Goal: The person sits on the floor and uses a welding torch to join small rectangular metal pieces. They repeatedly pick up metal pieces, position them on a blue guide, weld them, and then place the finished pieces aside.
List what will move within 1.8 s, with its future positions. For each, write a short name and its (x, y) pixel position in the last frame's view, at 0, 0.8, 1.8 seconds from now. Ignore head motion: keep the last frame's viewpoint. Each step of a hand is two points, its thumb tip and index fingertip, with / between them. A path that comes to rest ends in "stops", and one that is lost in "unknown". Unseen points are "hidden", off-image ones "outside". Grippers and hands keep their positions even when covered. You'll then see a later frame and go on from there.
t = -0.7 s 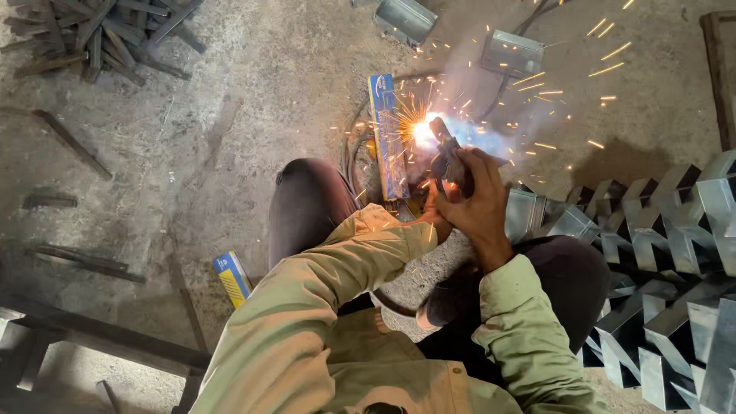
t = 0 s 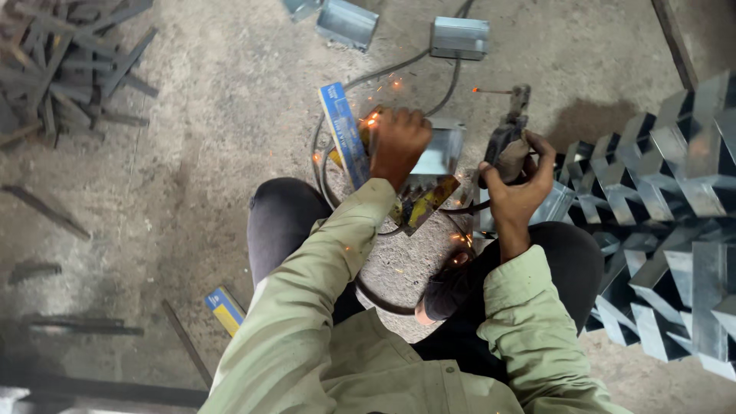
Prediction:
welding electrode holder: (508, 140) (494, 146) (483, 152)
small rectangular metal box: (430, 147) (439, 113) (423, 116)
left hand: (419, 133)/(417, 126) (425, 108)/(428, 88) (356, 50)/(362, 40)
right hand: (485, 163)/(528, 134) (467, 165)/(513, 140) (457, 167)/(498, 142)

